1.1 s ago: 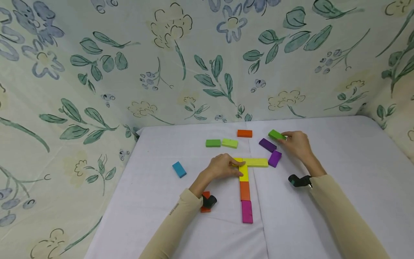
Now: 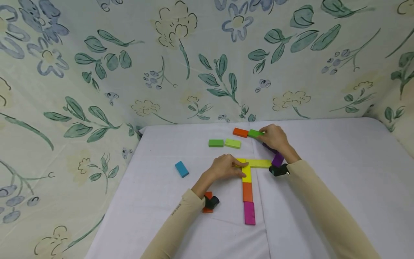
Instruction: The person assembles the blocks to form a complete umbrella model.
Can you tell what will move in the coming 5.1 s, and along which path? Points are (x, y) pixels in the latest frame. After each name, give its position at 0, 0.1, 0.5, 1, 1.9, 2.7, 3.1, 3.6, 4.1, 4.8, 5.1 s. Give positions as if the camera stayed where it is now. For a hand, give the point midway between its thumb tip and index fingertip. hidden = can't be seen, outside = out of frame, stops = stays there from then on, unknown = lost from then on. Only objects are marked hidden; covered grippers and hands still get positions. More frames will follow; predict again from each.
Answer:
left hand: (250, 170) (251, 170) (250, 170) (250, 170) (251, 170) (240, 138) (239, 130) (240, 132) (241, 134) (242, 137) (242, 137)
right hand: (263, 135) (263, 136) (265, 136) (265, 136) (272, 140) stops

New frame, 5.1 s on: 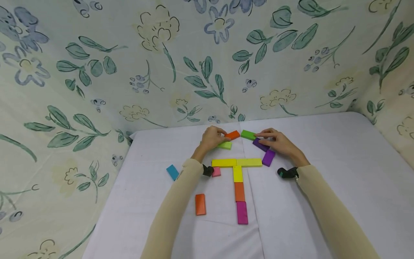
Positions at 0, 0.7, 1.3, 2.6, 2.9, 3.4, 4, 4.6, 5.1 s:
left hand: (232, 137) (230, 136) (225, 145) (219, 143) (220, 145) (220, 146) (220, 147) (220, 146) (203, 139)

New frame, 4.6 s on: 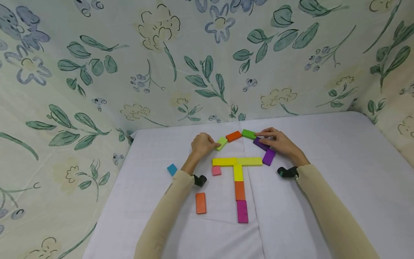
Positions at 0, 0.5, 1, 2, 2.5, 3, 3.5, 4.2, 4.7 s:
green block: hidden (201, 145) (201, 145) (205, 153) (204, 155) (206, 155) (207, 157) (209, 160) (209, 160)
left hand: (220, 145) (203, 138) (204, 145) (210, 152) (208, 155) (211, 156) (211, 158) (221, 144) (219, 146)

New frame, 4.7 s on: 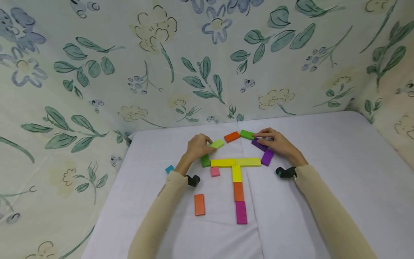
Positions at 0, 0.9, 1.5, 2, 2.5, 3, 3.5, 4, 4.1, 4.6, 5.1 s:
left hand: (217, 147) (233, 138) (231, 138) (231, 138) (231, 138) (231, 138) (231, 138) (224, 140) (219, 142) (206, 159) (207, 157)
right hand: (260, 139) (260, 137) (259, 136) (258, 137) (255, 137) (253, 136) (252, 135) (263, 142) (264, 144) (264, 148) (264, 148)

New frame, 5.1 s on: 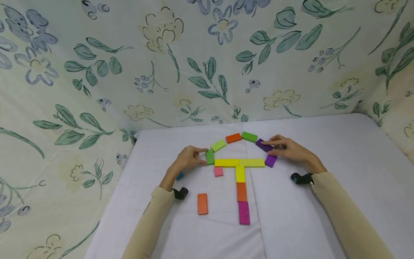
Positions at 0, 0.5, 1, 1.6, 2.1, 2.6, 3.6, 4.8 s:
left hand: (211, 157) (211, 156) (221, 142) (233, 139) (232, 142) (232, 143) (231, 140) (215, 177)
right hand: (269, 149) (268, 149) (269, 149) (269, 147) (266, 143) (260, 141) (265, 142) (270, 149)

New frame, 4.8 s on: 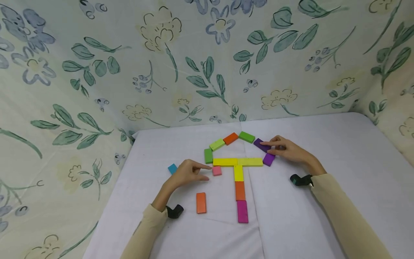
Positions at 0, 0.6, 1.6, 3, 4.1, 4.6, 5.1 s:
orange block: (201, 203) (201, 203) (219, 214) (232, 225) stops
left hand: (213, 176) (204, 198) (218, 209) (230, 223) stops
right hand: (268, 148) (268, 148) (268, 148) (267, 150) (243, 206) (241, 210) (242, 222)

